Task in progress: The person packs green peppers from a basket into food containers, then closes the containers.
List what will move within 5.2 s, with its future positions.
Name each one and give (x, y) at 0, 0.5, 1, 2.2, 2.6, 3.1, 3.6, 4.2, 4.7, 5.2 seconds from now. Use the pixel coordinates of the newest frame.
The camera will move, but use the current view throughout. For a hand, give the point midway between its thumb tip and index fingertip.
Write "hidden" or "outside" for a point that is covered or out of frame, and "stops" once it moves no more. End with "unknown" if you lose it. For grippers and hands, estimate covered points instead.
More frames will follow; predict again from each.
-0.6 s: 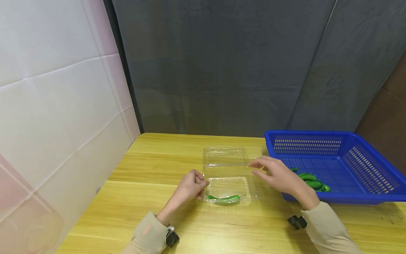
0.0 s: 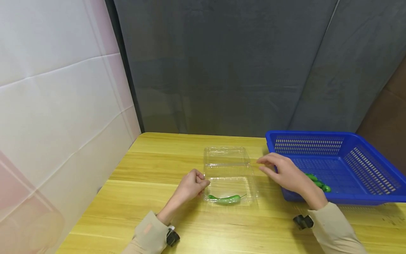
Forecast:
right hand: (249, 165) (254, 163) (259, 162) (268, 166) (271, 166) (274, 168) (277, 169) (282, 169) (283, 172) (284, 174)

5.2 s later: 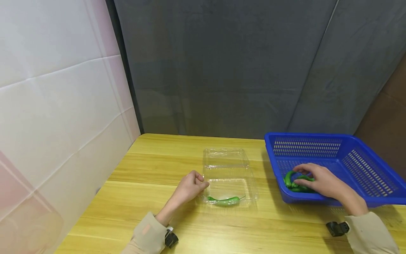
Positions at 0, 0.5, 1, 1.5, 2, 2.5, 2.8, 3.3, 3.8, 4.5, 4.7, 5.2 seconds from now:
long curved green pepper: hidden (303, 185) (303, 185) (303, 185) (305, 185) (305, 183) (305, 180) (304, 174) (305, 169) (304, 161) (302, 161) (296, 159)
right hand: (282, 176) (283, 179) (285, 180) (285, 180) (288, 179) (289, 184) (290, 183) (289, 174) (294, 169) (293, 163) (291, 162) (286, 161)

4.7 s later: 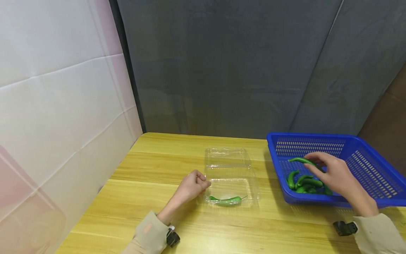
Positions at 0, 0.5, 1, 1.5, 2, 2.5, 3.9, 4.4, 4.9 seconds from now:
long curved green pepper: (304, 162) (299, 160) (292, 159) (285, 160) (279, 160) (272, 161) (256, 163) (252, 165) (246, 168)
right hand: (293, 163) (289, 161) (281, 161) (274, 162) (268, 162) (261, 162) (245, 164) (239, 165) (234, 167)

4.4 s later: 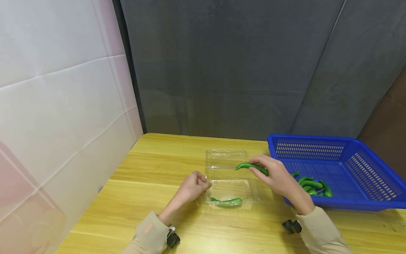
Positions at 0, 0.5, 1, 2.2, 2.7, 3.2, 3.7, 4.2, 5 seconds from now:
long curved green pepper: (252, 166) (246, 169) (240, 171) (231, 178) (228, 183) (226, 187) (224, 190) stops
right hand: (240, 166) (234, 168) (229, 171) (221, 178) (217, 183) (215, 187) (214, 191) stops

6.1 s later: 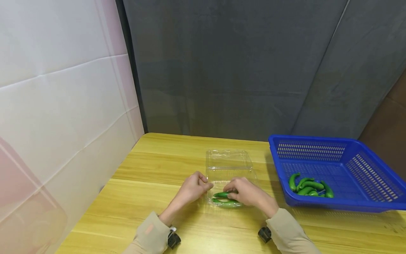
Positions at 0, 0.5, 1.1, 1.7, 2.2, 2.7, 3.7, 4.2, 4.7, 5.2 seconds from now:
right hand: (216, 194) (217, 194) (219, 186) (229, 174) (236, 171) (244, 168) (256, 165) (260, 165) (264, 166) (266, 166)

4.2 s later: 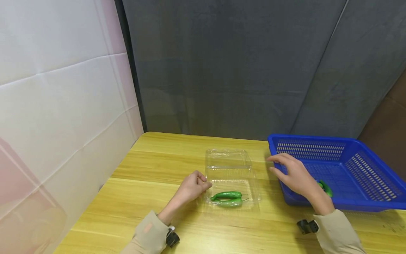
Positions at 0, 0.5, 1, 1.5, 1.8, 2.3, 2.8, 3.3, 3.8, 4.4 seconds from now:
right hand: (259, 164) (262, 165) (265, 165) (268, 165) (271, 164) (275, 167) (278, 168) (281, 168) (284, 169) (283, 173)

